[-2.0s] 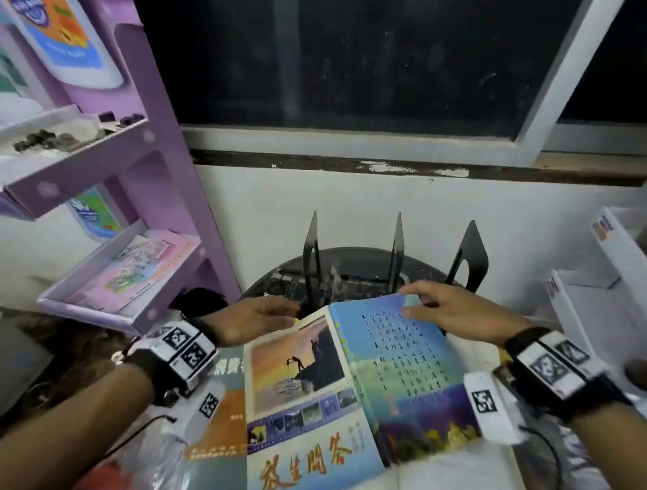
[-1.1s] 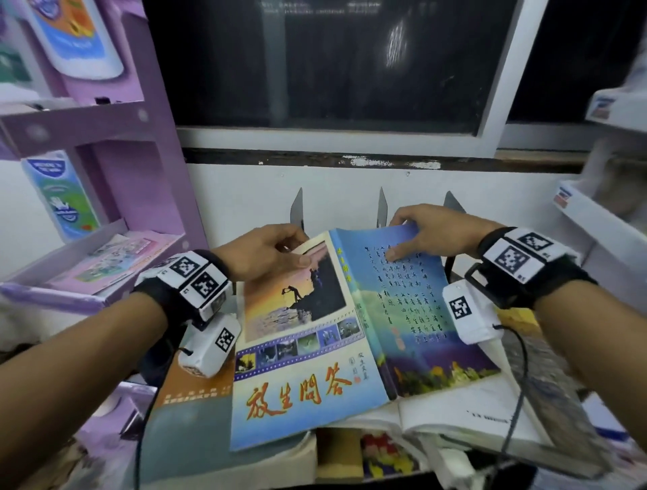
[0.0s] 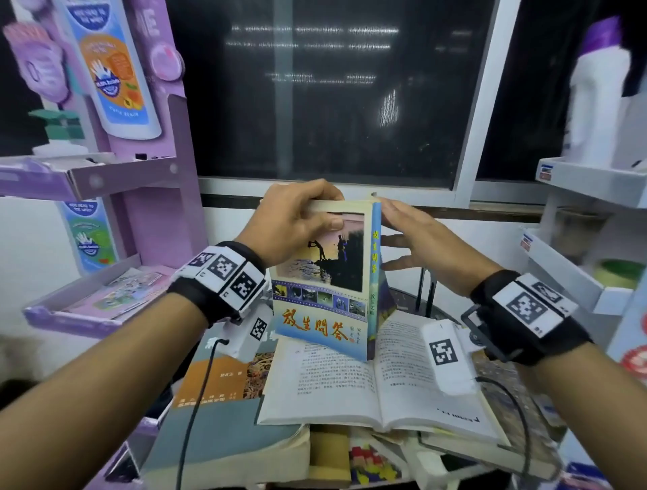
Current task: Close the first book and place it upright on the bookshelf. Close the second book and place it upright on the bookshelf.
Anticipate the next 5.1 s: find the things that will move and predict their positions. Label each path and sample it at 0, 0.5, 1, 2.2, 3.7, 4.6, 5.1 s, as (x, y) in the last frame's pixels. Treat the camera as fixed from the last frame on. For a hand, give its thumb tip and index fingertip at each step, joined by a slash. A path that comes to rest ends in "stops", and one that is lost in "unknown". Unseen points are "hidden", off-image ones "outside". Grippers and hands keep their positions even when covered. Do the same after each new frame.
blue illustrated paperback: (329, 278) (327, 281) (320, 275) (338, 232) (295, 264) (290, 264) (302, 256)
left hand: (342, 218)/(341, 204) (340, 221)/(342, 184) (309, 212)/(301, 198) (296, 228)/(296, 223) (292, 248)/(296, 241) (292, 263)/(296, 240) (295, 280)/(291, 270)
right hand: (382, 205)/(366, 198) (348, 234)/(346, 204) (338, 224)/(333, 196) (360, 195)/(355, 188) (287, 235)/(301, 234) (289, 238)/(295, 232) (305, 244)/(312, 244)

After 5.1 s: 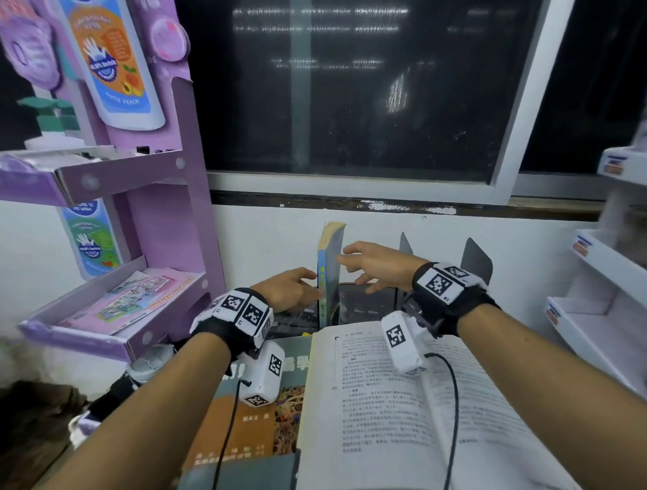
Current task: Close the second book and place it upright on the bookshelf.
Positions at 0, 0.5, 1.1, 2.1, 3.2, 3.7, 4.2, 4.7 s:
cream paperback: (420, 409) (420, 409) (410, 394) (415, 330) (411, 305) (376, 299) (372, 299) (365, 294)
left hand: (324, 295)/(317, 281) (362, 316)/(355, 320) (371, 349)/(359, 331) (378, 272)/(369, 246) (369, 246)/(354, 233) (374, 214)/(388, 226) (388, 229)/(383, 222) (342, 230)/(345, 227)
right hand: (337, 255)/(342, 252) (422, 314)/(424, 315) (452, 364)/(454, 343) (479, 269)/(483, 261) (495, 261)/(495, 248) (399, 236)/(415, 229) (370, 260)/(392, 221) (397, 257)/(417, 205)

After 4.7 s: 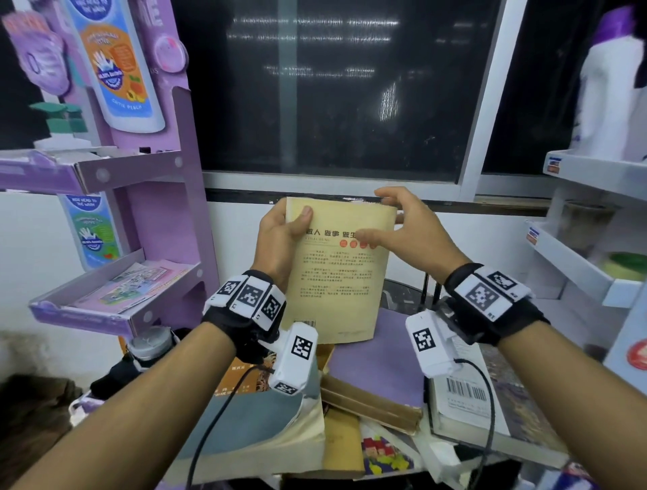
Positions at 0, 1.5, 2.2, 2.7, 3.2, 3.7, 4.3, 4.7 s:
cream paperback: (337, 271) (333, 224) (311, 228) (300, 238) (295, 233) (293, 233) (290, 231) (290, 241)
left hand: (311, 210)/(314, 209) (310, 229)/(308, 218) (312, 233)/(314, 223) (312, 235)/(315, 224) (315, 239)/(318, 227) (309, 238)/(314, 224) (311, 243)/(313, 226) (294, 253)/(290, 232)
right hand: (354, 232)/(373, 192) (364, 202)/(362, 197) (329, 225)/(336, 218) (316, 236)/(324, 228) (312, 264)/(317, 225) (308, 265)/(312, 224) (305, 266)/(322, 221) (303, 263)/(319, 238)

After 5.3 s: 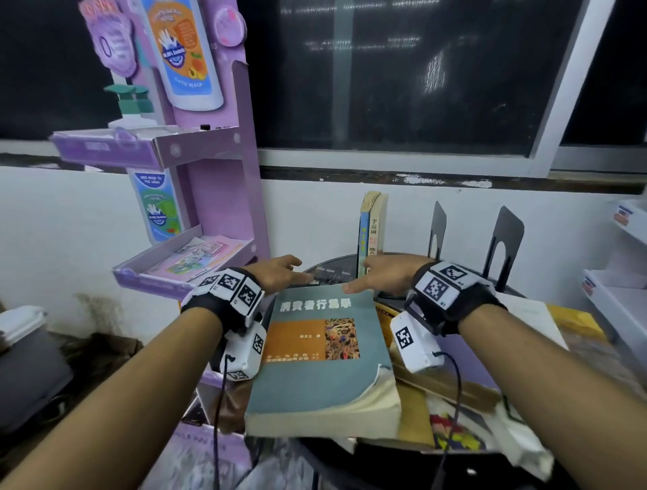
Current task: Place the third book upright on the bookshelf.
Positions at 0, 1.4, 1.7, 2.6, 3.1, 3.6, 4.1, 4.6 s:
thick gray-green and orange book: (321, 349) (321, 335) (322, 304) (315, 284) (328, 283) (329, 287) (342, 290) (336, 295)
left hand: (313, 276)/(299, 264) (291, 294)/(284, 264) (280, 264)/(271, 228) (286, 236)/(251, 215) (333, 232)/(288, 205) (294, 218)/(313, 209) (319, 229)/(316, 207) (321, 209)/(327, 205)
right hand: (340, 285)/(364, 262) (356, 317)/(366, 289) (349, 285)/(361, 238) (345, 246)/(356, 194) (343, 231)/(362, 198) (343, 215)/(334, 204) (326, 233)/(323, 212) (360, 241)/(337, 215)

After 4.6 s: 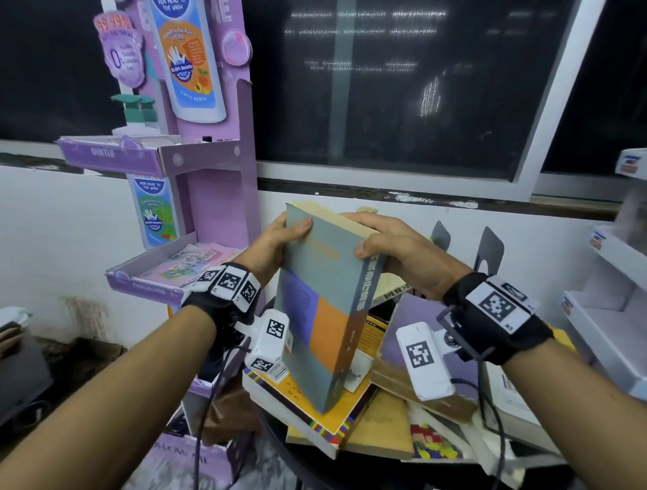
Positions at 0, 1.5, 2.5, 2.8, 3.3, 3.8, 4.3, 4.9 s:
cream paperback: (390, 289) (390, 289) (422, 260) (402, 261) (375, 256) (360, 257) stops
thick gray-green and orange book: (326, 303) (454, 243) (512, 267) (494, 259) (443, 242) (408, 227) (394, 228) (378, 249)
left hand: (314, 220)/(320, 217) (381, 219)/(383, 213) (431, 263)/(438, 256) (419, 252)/(420, 242) (375, 232)/(373, 226) (363, 234)/(368, 216) (367, 237)/(370, 217) (370, 236)/(369, 215)
right hand: (349, 251)/(329, 227) (476, 183)/(484, 166) (527, 209)/(540, 190) (509, 199)/(524, 182) (454, 188)/(471, 176) (420, 174)/(432, 168) (398, 186)/(409, 178) (375, 209)/(386, 201)

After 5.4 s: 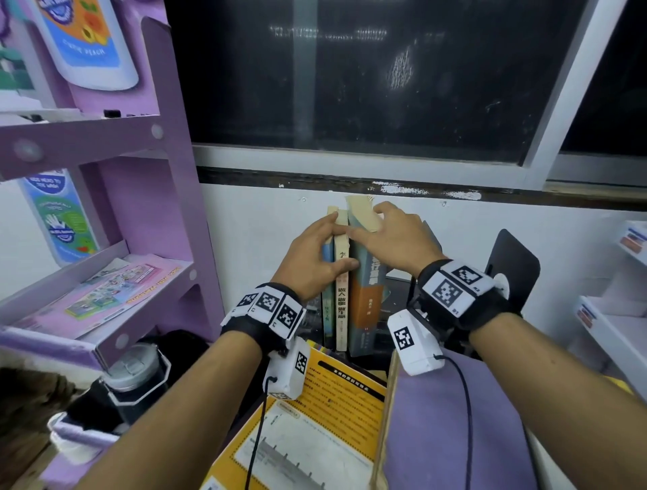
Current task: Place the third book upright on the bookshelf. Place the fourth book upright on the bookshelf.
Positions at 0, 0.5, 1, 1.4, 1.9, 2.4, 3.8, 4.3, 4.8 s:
thick gray-green and orange book: (365, 280) (372, 283) (370, 282) (369, 283) (398, 319) stops
thick purple book: (455, 424) (455, 424) (455, 424) (455, 424) (455, 424) (455, 424) (426, 426) (414, 413) (418, 368)
left hand: (354, 260)/(348, 228) (359, 278)/(352, 231) (359, 273)/(353, 231) (354, 275)/(345, 233) (349, 283)/(339, 231) (348, 312)/(333, 263) (433, 454)/(386, 381) (403, 450)/(367, 341) (400, 410)/(373, 289)
right hand: (348, 221)/(368, 212) (353, 281)/(366, 222) (348, 269)/(368, 209) (348, 261)/(359, 217) (359, 270)/(371, 215) (427, 350)/(427, 301) (468, 440)/(479, 388) (451, 452)/(461, 365) (461, 397)/(509, 296)

